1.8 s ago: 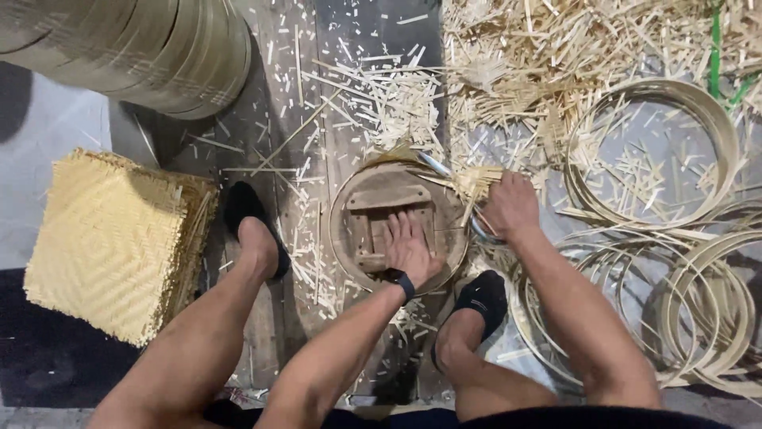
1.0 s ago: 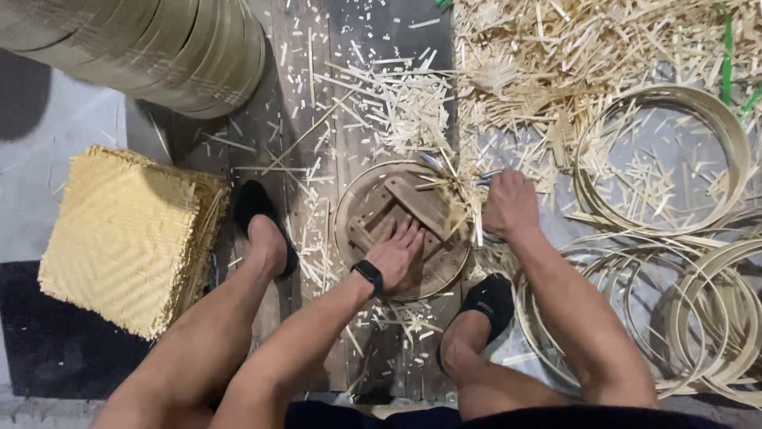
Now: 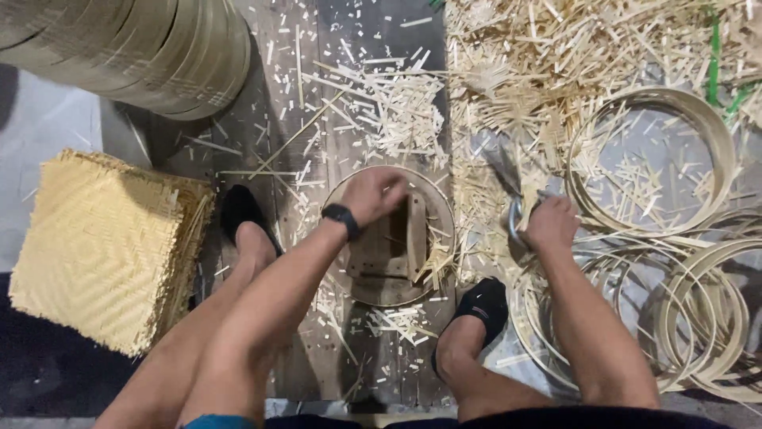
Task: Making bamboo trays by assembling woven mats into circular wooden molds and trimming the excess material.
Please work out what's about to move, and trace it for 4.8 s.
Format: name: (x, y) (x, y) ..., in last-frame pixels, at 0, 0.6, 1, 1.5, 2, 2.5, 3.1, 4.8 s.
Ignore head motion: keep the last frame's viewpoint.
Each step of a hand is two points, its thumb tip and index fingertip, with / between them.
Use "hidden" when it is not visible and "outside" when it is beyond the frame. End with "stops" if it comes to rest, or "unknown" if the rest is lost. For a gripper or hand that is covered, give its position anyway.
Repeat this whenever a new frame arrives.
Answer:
round wooden mold: (391, 238) (390, 233) (386, 232) (385, 235) (393, 213) (369, 269) (418, 218) (293, 281)
round woven bamboo tray: (391, 236) (387, 231) (387, 232) (388, 234) (397, 209) (397, 201) (331, 157) outside
small woven bamboo offcut: (436, 262) (436, 262) (567, 160) (684, 177) stops
left hand: (400, 185)/(404, 179) (424, 168)/(420, 163) (328, 200)/(323, 205) (334, 262)/(331, 265) (365, 268)/(363, 274) (375, 261)/(353, 229) (235, 97)/(239, 94) outside
right hand: (515, 207)/(546, 201) (450, 227)/(454, 229) (529, 200)/(519, 200) (448, 266)/(450, 262) (457, 247)/(461, 250) (441, 200)/(416, 180) (473, 218)/(451, 206) unknown

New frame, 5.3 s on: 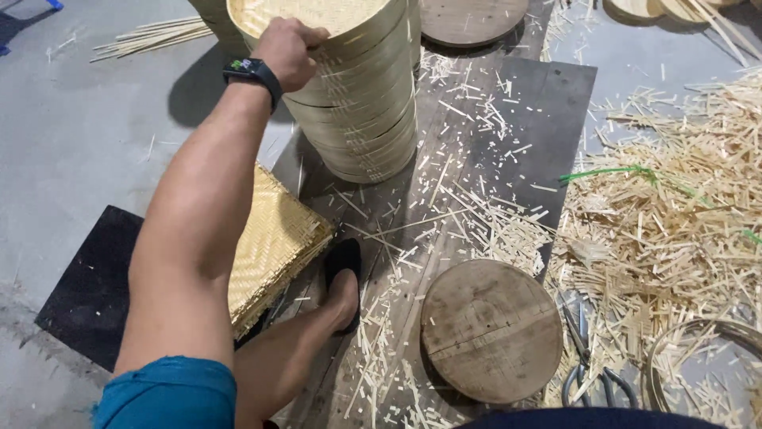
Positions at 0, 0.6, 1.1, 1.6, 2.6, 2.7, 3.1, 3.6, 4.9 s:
round woven bamboo tray: (317, 12) (312, 34) hidden hidden hidden hidden hidden hidden hidden
square woven bamboo mat: (267, 242) (267, 242) (264, 218) (235, 240) (481, 312) (487, 311) (479, 305) (512, 291) (482, 309)
left hand: (302, 52)/(325, 30) (311, 282)/(293, 257) (298, 253)/(301, 239) (253, 263)/(253, 260) (417, 382)/(436, 365) (422, 378)/(437, 361) (407, 293)/(389, 290) (458, 343)/(457, 338) (409, 264)/(385, 241)

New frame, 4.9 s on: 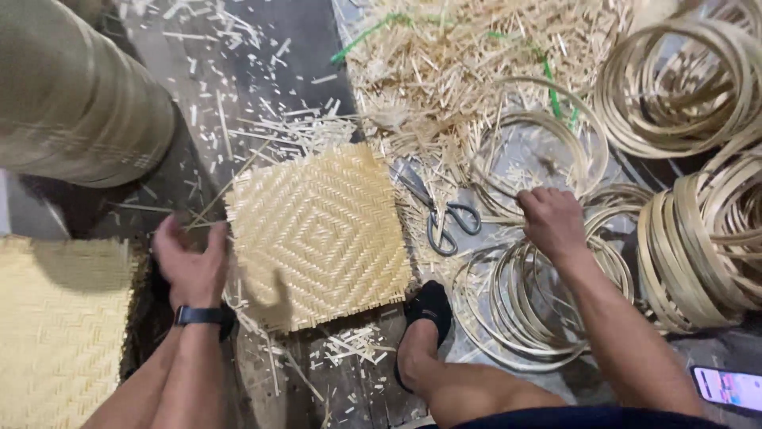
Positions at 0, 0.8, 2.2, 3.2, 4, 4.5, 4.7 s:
thin bamboo hoop: (539, 141) (409, 319) (361, 228) (317, 221) (327, 227) stops
left hand: (226, 225)/(183, 217) (308, 195)/(357, 256) (237, 183)/(245, 210) (249, 241)/(243, 234) (261, 251)/(256, 248) (260, 242)/(250, 237) (287, 187)/(273, 168)
right hand: (523, 202)/(521, 200) (353, 266)/(386, 235) (457, 159)/(442, 180) (382, 208)/(388, 199) (394, 213)/(397, 212) (383, 214)/(388, 207) (322, 290)/(316, 252)

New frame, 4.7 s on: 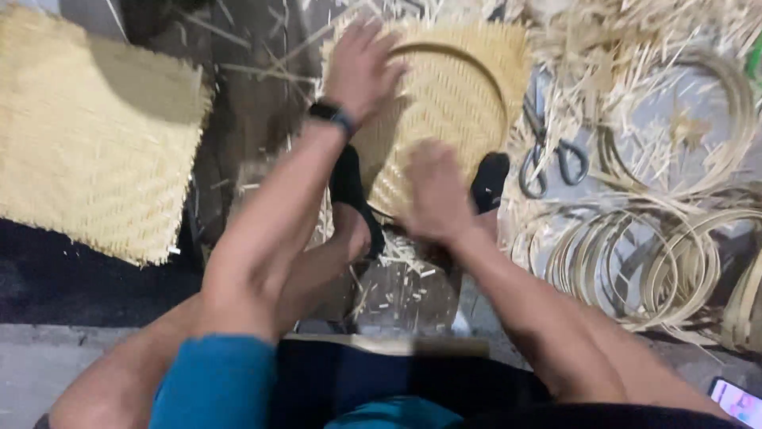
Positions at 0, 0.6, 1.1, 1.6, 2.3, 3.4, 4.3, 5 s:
large metal scissors: (544, 143) (544, 143) (544, 143) (544, 143) (544, 143) (544, 143) (530, 167) (517, 219)
square woven bamboo mat: (426, 119) (427, 137) (415, 159) (443, 29) (422, 164) (417, 153) (428, 175) (425, 176)
thin bamboo hoop: (426, 131) (424, 146) (412, 168) (439, 38) (418, 173) (412, 152) (421, 170) (413, 171)
left hand: (403, 68)/(394, 34) (435, 64)/(429, 66) (422, 88)/(411, 76) (441, 56)/(434, 17) (350, 104)/(343, 108) (320, 112)/(339, 125) (456, 132)/(389, 130) (456, 184)/(446, 140)
right hand: (401, 203)/(410, 160) (440, 117)/(443, 104) (488, 104)/(488, 114) (499, 73)/(494, 80) (372, 77)/(416, 91) (496, 140)/(467, 143) (516, 201)/(547, 187) (509, 226)/(518, 222)

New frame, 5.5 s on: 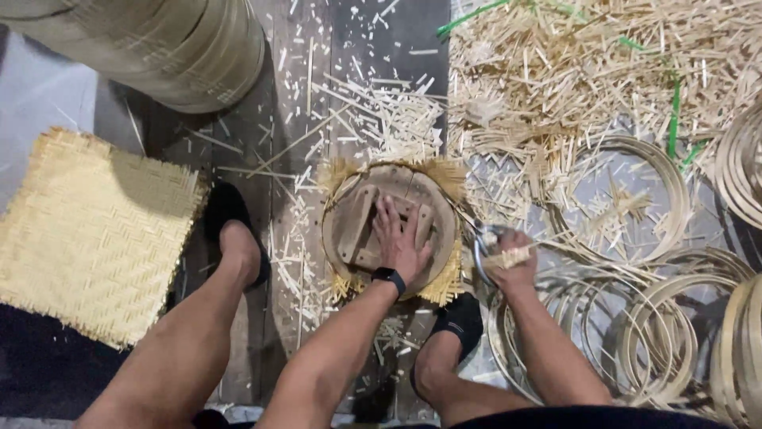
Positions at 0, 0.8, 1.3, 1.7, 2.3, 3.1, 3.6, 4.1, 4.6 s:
round wooden mold: (389, 231) (392, 240) (386, 240) (387, 242) (382, 250) (384, 241) (379, 242) stops
large metal scissors: (482, 236) (469, 215) (457, 209) (458, 212) (470, 222) (450, 211) (444, 213) (444, 214) (454, 239)
square woven bamboo mat: (393, 232) (392, 243) (386, 240) (387, 242) (382, 250) (384, 241) (379, 242) stops
thin bamboo hoop: (391, 230) (392, 240) (386, 240) (387, 242) (382, 250) (384, 241) (379, 242) stops
left hand: (428, 246)/(415, 204) (413, 271)/(427, 232) (429, 254)/(394, 217) (421, 273)/(402, 226) (387, 290)/(401, 244) (423, 265)/(398, 210) (400, 289)/(409, 231) (378, 292)/(407, 249) (427, 257)/(393, 224)
right hand: (481, 248)/(498, 240) (485, 216)/(494, 209) (477, 224)/(485, 198) (480, 225)/(487, 207) (490, 229)/(491, 216) (480, 226)/(479, 211) (473, 217)/(476, 206) (468, 233)/(471, 213) (458, 257)/(477, 235)

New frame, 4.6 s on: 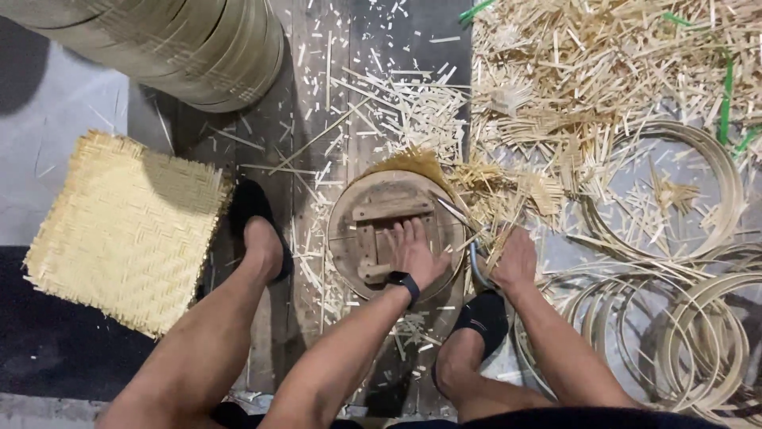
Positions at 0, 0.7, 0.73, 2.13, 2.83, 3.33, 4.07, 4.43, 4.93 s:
round wooden mold: (396, 236) (397, 231) (397, 234) (398, 240) (406, 244) (398, 249) (403, 244) (416, 241) (409, 219)
large metal scissors: (475, 232) (493, 223) (491, 221) (549, 205) (573, 159) (515, 207) stops
square woven bamboo mat: (396, 234) (397, 231) (397, 234) (398, 240) (406, 244) (396, 249) (403, 244) (416, 241) (409, 219)
thin bamboo hoop: (396, 236) (397, 231) (397, 234) (398, 240) (406, 244) (394, 249) (403, 244) (416, 241) (409, 219)
bunch of bamboo trimmings: (512, 193) (512, 193) (512, 193) (535, 168) (602, 80) (559, 98) stops
left hand: (447, 251)/(412, 217) (440, 274)/(421, 226) (439, 274)/(422, 227) (400, 294)/(420, 256) (439, 206)/(439, 175) (448, 210)/(440, 199) (366, 193)/(354, 201) (357, 211)/(353, 213) (374, 276)/(368, 269)
right hand: (479, 251)/(500, 229) (510, 226)/(517, 219) (510, 224)/(516, 217) (555, 213)/(566, 207) (563, 180)/(582, 180) (465, 247)/(463, 250) (463, 273)/(469, 267) (484, 255)/(485, 248) (461, 259)/(465, 265)

